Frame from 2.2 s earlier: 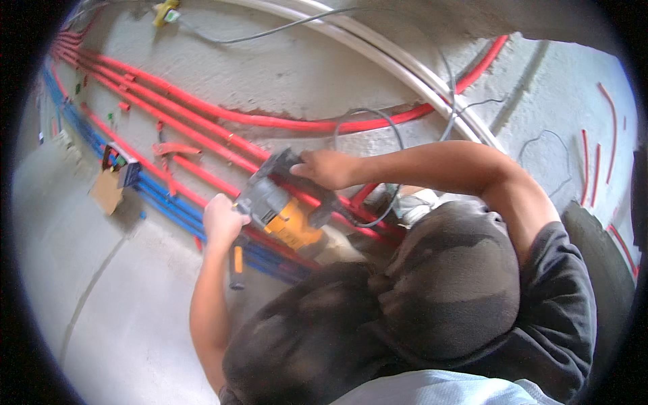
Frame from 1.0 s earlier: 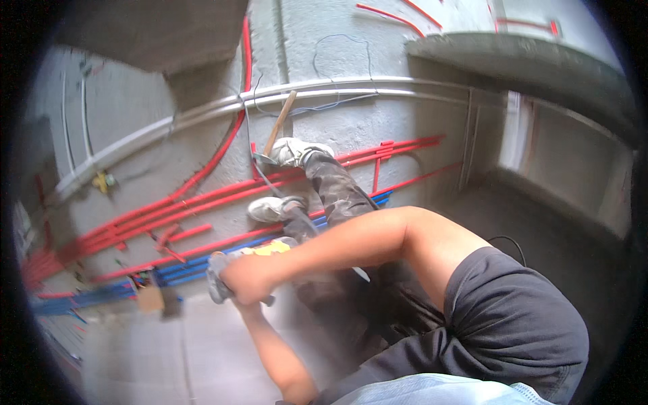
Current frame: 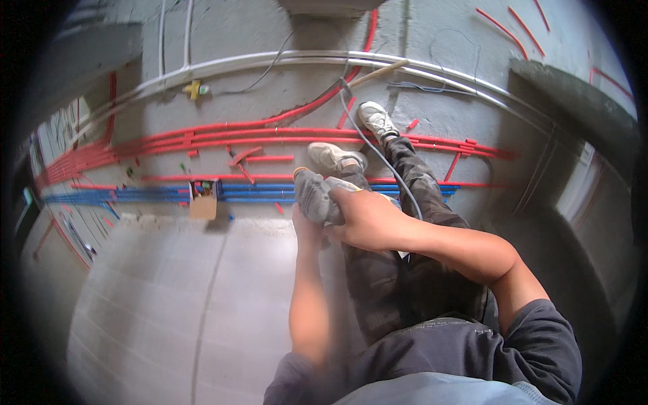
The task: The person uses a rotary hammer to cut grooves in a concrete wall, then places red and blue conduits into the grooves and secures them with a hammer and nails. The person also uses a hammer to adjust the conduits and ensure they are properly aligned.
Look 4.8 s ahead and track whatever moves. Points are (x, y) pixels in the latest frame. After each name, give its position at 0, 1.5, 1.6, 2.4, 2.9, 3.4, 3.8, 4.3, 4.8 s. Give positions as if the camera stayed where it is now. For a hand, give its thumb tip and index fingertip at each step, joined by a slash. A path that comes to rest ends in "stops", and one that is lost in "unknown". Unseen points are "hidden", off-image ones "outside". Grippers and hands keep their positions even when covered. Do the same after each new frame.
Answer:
grey and yellow rotary hammer: (322, 197) (265, 175) (276, 171) (316, 151) (319, 149) (315, 151) (312, 146) (313, 141) (311, 139)
left hand: (320, 200)/(314, 185) (259, 177)/(253, 172) (268, 172)/(262, 166) (301, 144)/(298, 138) stops
right hand: (332, 232)/(338, 208) (249, 201)/(264, 184) (261, 195)/(275, 181) (306, 164)/(310, 163) (314, 164)/(318, 160) (306, 169)/(312, 167) (299, 162)/(305, 159) (301, 157)/(307, 151) (299, 155)/(306, 151)

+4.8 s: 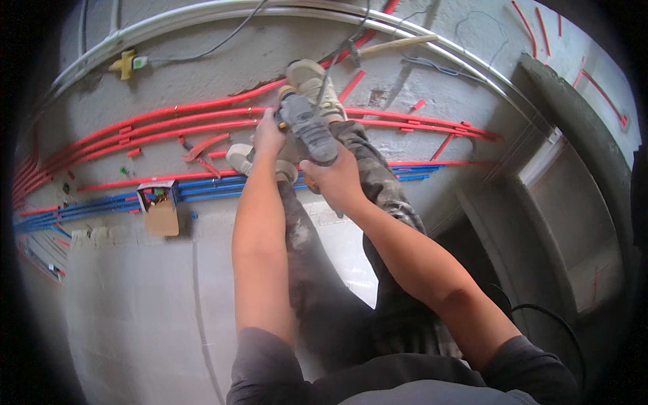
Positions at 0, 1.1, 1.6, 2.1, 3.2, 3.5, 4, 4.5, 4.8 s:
grey and yellow rotary hammer: (306, 128) (310, 100) (373, 98) (473, 63) (465, 47) (469, 32) (453, 13) (452, 2) outside
left hand: (281, 127)/(275, 113) (268, 89)/(258, 85) (328, 75)/(327, 68) (421, 37)/(419, 29) (416, 36)/(410, 28) (421, 18)/(417, 8) outside outside outside
right hand: (304, 164)/(311, 155) (363, 178)/(363, 143) (445, 166)/(439, 144) (523, 109)/(522, 93) (519, 87)/(514, 70) (519, 72)/(515, 52) (491, 38)/(492, 31) (491, 23)/(491, 19) (492, 13)/(489, 9)

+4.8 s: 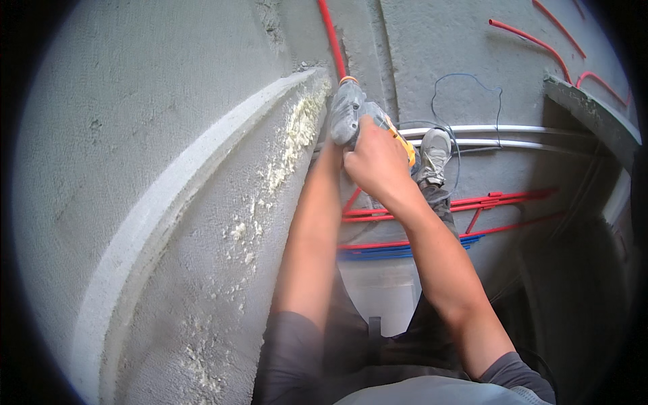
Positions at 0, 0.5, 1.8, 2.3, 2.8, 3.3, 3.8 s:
grey and yellow rotary hammer: (359, 116) (362, 151) (366, 110) (369, 94) (367, 92) (361, 90) (380, 215)
left hand: (346, 93)/(357, 99) (341, 123)/(356, 126) (359, 92)/(363, 91) (361, 87)/(364, 85) (360, 87)/(361, 85) (358, 87)/(357, 84) (353, 180)/(350, 175)
right hand: (354, 153)/(365, 137) (362, 196)/(369, 177) (370, 148)/(374, 128) (353, 128)/(361, 111) (353, 118)/(355, 104) (353, 116)/(356, 103) (377, 281)/(380, 246)

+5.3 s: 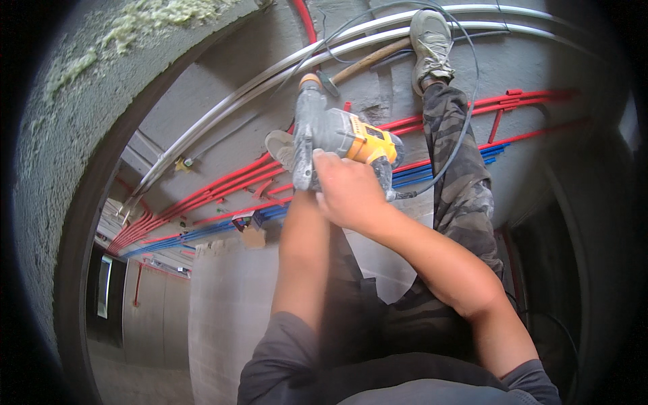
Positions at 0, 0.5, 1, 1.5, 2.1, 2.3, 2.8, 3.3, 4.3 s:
grey and yellow rotary hammer: (339, 140) (325, 128) (326, 129) (327, 128) (338, 174) (329, 175) (342, 174) (338, 184) hidden
strip of green wall plugs: hidden hidden hidden hidden hidden hidden (223, 218) (223, 218) (221, 200)
left hand: (325, 133)/(325, 127) (326, 137)/(325, 131) (328, 132)/(326, 125) (330, 129)/(328, 121) (317, 165)/(313, 156) (320, 189)/(308, 181) (320, 214)/(310, 205) (325, 215)/(315, 211) (222, 196)/(218, 200)
right hand: (322, 192)/(320, 155) (298, 174)/(299, 159) (300, 176)/(301, 164) (304, 172)/(306, 162) (342, 246)/(336, 230) (330, 228)/(326, 205) (323, 167)/(327, 155) (366, 176)/(369, 169) (244, 161)/(233, 161)

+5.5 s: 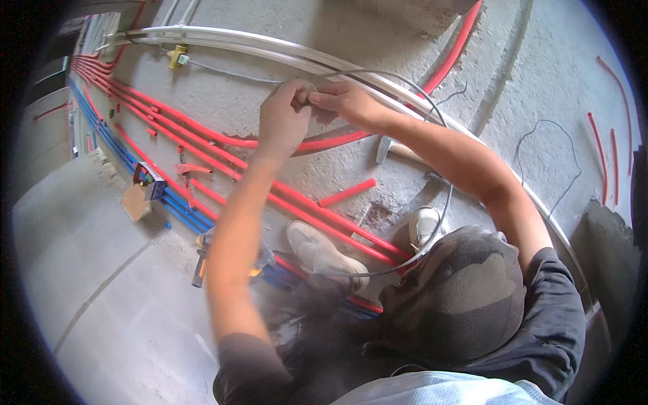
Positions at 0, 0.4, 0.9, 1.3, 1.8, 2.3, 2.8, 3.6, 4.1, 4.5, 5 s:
wooden-handled hammer: (403, 152) (403, 152) (403, 152) (403, 152) (403, 152) (414, 156) (419, 154) (499, 123) (494, 118) (487, 121) (448, 148)
strip of green wall plugs: (305, 97) (297, 108) (291, 106) (286, 100) (299, 106) (248, 82) stops
left hand: (306, 102)/(306, 84) (292, 104)/(291, 98) (284, 114)/(285, 100) (277, 102)/(280, 96) (292, 107)/(294, 100) (295, 109)/(290, 103) (309, 94)/(305, 91) (377, 122)/(379, 117) (379, 120)/(383, 116) (379, 120)/(385, 120) (383, 127)/(387, 124)
right hand: (313, 92)/(311, 107) (296, 99)/(302, 106) (293, 104)/(294, 99) (287, 104)/(293, 104) (302, 106)/(305, 101) (426, 174)/(421, 162) (436, 172)/(436, 153) (488, 141)/(481, 128) (483, 135)/(477, 122) (476, 141)/(473, 127) (449, 171)/(446, 162)

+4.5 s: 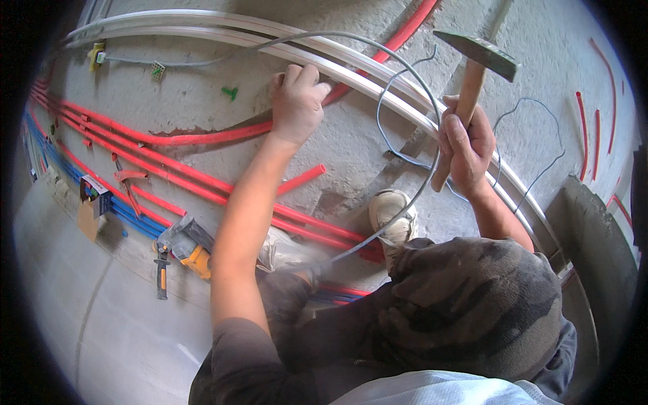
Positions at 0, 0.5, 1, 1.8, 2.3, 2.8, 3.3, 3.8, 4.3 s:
wooden-handled hammer: (467, 96) (412, 126) (405, 118) (410, 113) (410, 117) (412, 132) (383, 144) (392, 152) (392, 152)
left hand: (321, 91)/(328, 90) (326, 99)/(331, 94) (319, 93)/(327, 88) (321, 92)/(333, 85) (322, 96)/(329, 91) (321, 107)/(324, 97) (318, 113)/(322, 96) (330, 110)/(328, 98) (335, 107)/(323, 90)
right hand: (451, 120)/(446, 100) (412, 156)/(408, 143) (400, 141)/(399, 130) (415, 132)/(408, 128) (415, 140)/(409, 134) (414, 162)/(417, 140) (385, 140)/(376, 113) (349, 106)/(347, 99) (348, 106)/(343, 96)

